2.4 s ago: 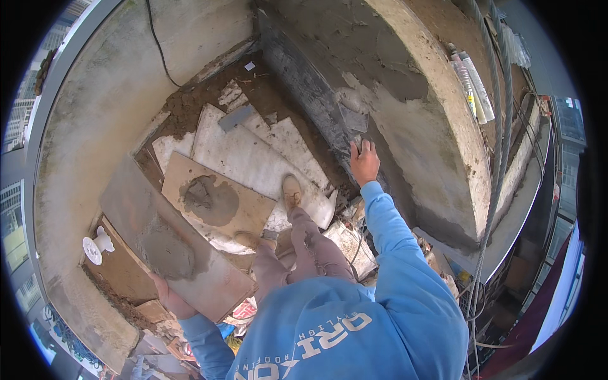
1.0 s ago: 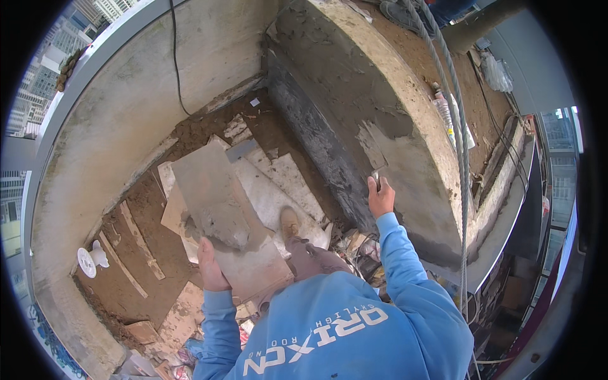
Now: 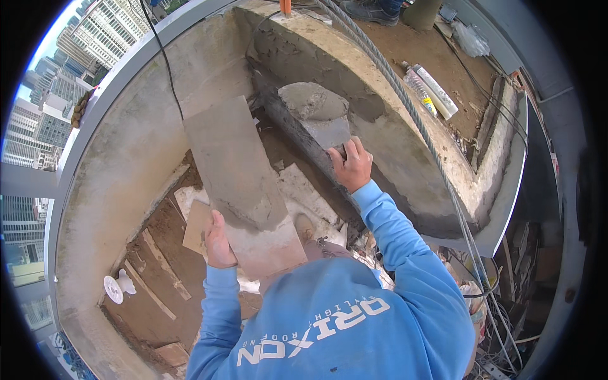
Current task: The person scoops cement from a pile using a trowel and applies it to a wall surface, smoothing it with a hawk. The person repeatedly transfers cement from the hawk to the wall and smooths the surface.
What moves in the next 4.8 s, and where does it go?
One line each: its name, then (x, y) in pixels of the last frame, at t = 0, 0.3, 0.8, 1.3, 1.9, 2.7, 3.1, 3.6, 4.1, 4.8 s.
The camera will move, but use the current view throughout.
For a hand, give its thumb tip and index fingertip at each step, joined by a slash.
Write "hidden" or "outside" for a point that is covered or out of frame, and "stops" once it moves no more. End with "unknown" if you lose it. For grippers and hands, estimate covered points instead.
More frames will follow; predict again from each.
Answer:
metal trowel: (326, 128) (343, 141) (351, 119) (363, 141) (358, 135) (300, 106) (337, 166) (365, 143) (371, 145) (304, 126)
rectangular tile used as a hawk: (243, 185) (202, 227) (216, 233) (228, 224) (261, 174) (235, 189) (162, 237) (167, 267) (186, 238) (218, 194)
left hand: (213, 212)/(225, 195) (177, 247)/(188, 231) (194, 256)/(205, 242) (202, 245)/(214, 232) (231, 179)/(246, 169) (212, 210)/(217, 190) (140, 256)/(149, 239) (144, 280)/(156, 269) (161, 249)/(173, 237) (185, 207)/(200, 192)
right hand: (327, 151)/(341, 141) (348, 164)/(358, 158) (346, 139)/(356, 141) (374, 149)/(377, 160) (375, 163)/(378, 156) (312, 132)/(322, 114) (348, 184)/(355, 175) (364, 158)/(369, 165) (375, 156)/(379, 163) (329, 164)/(333, 151)

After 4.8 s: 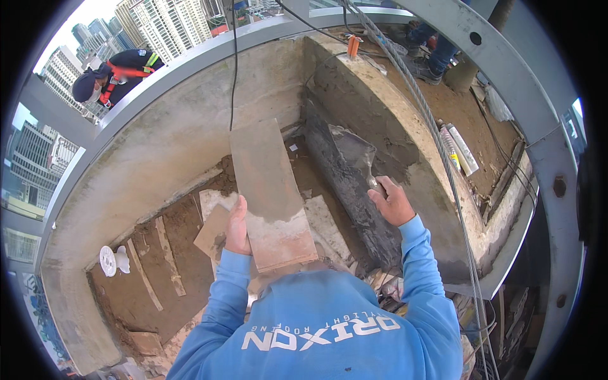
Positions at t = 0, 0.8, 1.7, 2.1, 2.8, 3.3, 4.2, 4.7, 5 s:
metal trowel: (357, 157) (202, 148) (233, 193) (251, 121) (292, 132) (376, 202) (347, 222) (259, 232) (235, 246)
rectangular tile used as a hawk: (272, 195) (175, 241) (161, 221) (182, 230) (216, 206) (207, 257) (213, 289) (235, 319) (238, 334)
left hand: (239, 197)/(255, 188) (148, 253)/(161, 233) (136, 239)/(146, 217) (160, 257)/(165, 237) (190, 243)/(187, 226) (184, 267)/(196, 255) (199, 301)/(205, 292) (226, 330)/(232, 326) (227, 344)/(235, 341)
right hand: (372, 191)/(375, 183) (252, 180)/(245, 164) (265, 211)/(260, 191) (264, 160)/(268, 142) (297, 168)/(305, 155) (374, 212)/(381, 209) (348, 236)/(355, 229) (264, 237)/(271, 239) (238, 246)/(245, 247)

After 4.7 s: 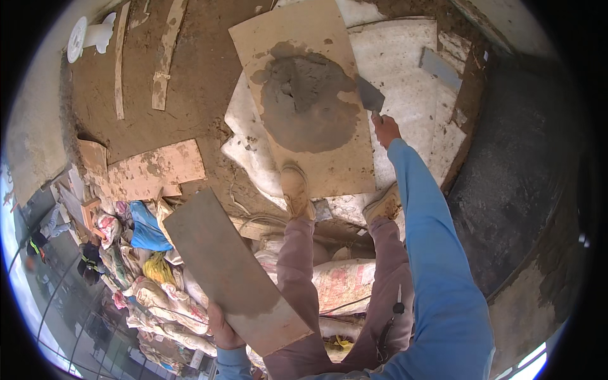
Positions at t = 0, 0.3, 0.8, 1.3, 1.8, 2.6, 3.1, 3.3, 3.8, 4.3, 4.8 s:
metal trowel: (371, 98) (308, 81) (294, 116) hidden hidden hidden hidden hidden hidden (509, 283) (519, 298)
rectangular tile used as a hawk: (236, 272) (221, 276) (205, 241) hidden hidden hidden hidden hidden hidden hidden hidden
left hand: (210, 302)/(222, 281) (198, 301)/(211, 286) (204, 276)/(207, 251) unknown
right hand: (372, 113)/(377, 125) (314, 85)/(321, 95) (317, 150)/(317, 157) unknown

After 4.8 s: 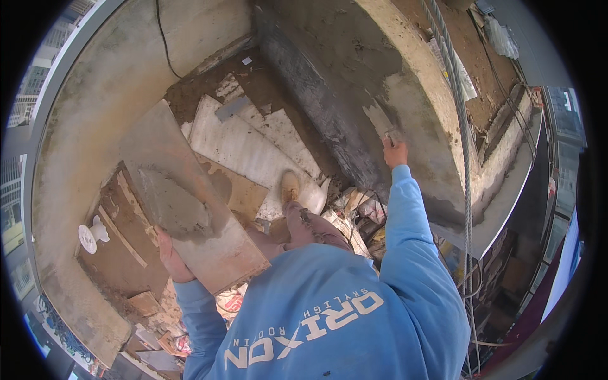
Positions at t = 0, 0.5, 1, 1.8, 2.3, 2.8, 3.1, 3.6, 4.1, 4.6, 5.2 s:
metal trowel: (381, 122) (359, 134) (367, 91) (375, 127) (396, 131) (354, 144) (336, 129) (375, 121) (391, 128) (394, 129) (383, 119)
rectangular tile used as a hawk: (190, 198) (270, 133) (275, 147) (162, 200) (226, 165) (300, 128) (298, 139) (224, 158) (209, 166) (253, 150) (266, 134)
left hand: (158, 227)/(166, 209) (235, 136)/(251, 122) (236, 170)/(246, 149) (133, 226)/(143, 205) (190, 182)/(204, 168) (264, 135)/(276, 110) (258, 170)/(265, 135) (181, 175)/(202, 156) (170, 186)/(191, 166) (208, 157)/(229, 141) (226, 127)/(248, 114)
right hand: (383, 137)/(385, 145) (383, 180)/(384, 163) (364, 118)/(377, 106) (371, 143)/(376, 144) (395, 156)/(403, 152) (384, 199)/(383, 176) (344, 175)/(352, 152) (374, 151)/(383, 146) (387, 141)/(390, 142) (392, 117)/(396, 125) (386, 167)/(392, 157)

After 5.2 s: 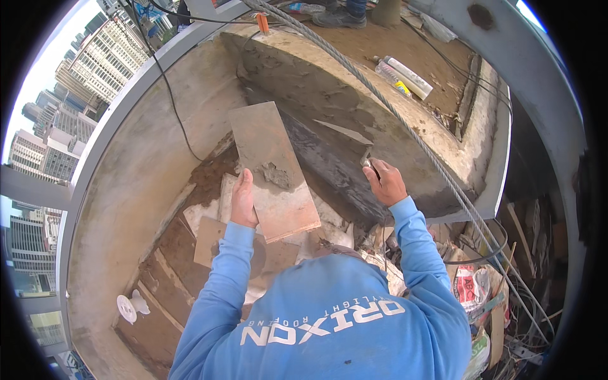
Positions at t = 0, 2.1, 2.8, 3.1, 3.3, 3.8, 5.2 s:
metal trowel: (351, 137) (349, 98) (348, 71) (350, 108) (319, 152) (224, 188) (170, 184)
rectangular tile used as a hawk: (274, 171) (231, 208) (231, 224) (225, 246) (213, 282) (200, 331) (198, 324)
left hand: (246, 169)/(259, 161) (210, 224)/(218, 215) (212, 244)/(220, 233) (205, 268)/(214, 254) (199, 303)/(206, 286) (200, 351)/(199, 338) (196, 346)/(197, 336)
right hand: (367, 170)/(371, 163) (356, 111)/(360, 123) (343, 78)/(338, 88) (349, 128)/(347, 139) (323, 170)/(325, 182) (238, 211)/(248, 217) (188, 192)/(197, 192)

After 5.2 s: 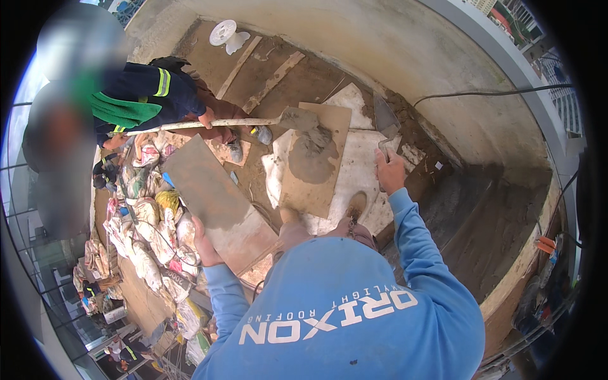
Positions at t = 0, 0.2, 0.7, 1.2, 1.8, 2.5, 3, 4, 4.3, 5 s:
metal trowel: (385, 119) (363, 124) (319, 131) (270, 122) (285, 131) (308, 107) (318, 106) (326, 124) (323, 124) (331, 141)
rectangular tile used as a hawk: (219, 202) (217, 215) (214, 218) (178, 231) (202, 231) (319, 203) (314, 198) (316, 195) (315, 196) (309, 197)
left hand: (193, 216)/(205, 202) (190, 228)/(200, 214) (191, 228)/(203, 215) (170, 241)/(178, 230) (188, 240)/(197, 230) (311, 209)/(316, 206) (307, 205)/(311, 203) (308, 201)/(313, 200) (308, 202)/(312, 200) (303, 202)/(306, 200)
right hand: (376, 150)/(377, 160) (360, 156)/(362, 164) (329, 149)/(328, 157) (279, 128)/(279, 132) (301, 147)/(304, 134) (320, 111)/(318, 104) (330, 110)/(328, 103) (341, 130)/(340, 123) (337, 131)/(338, 124) (344, 151)/(345, 146)

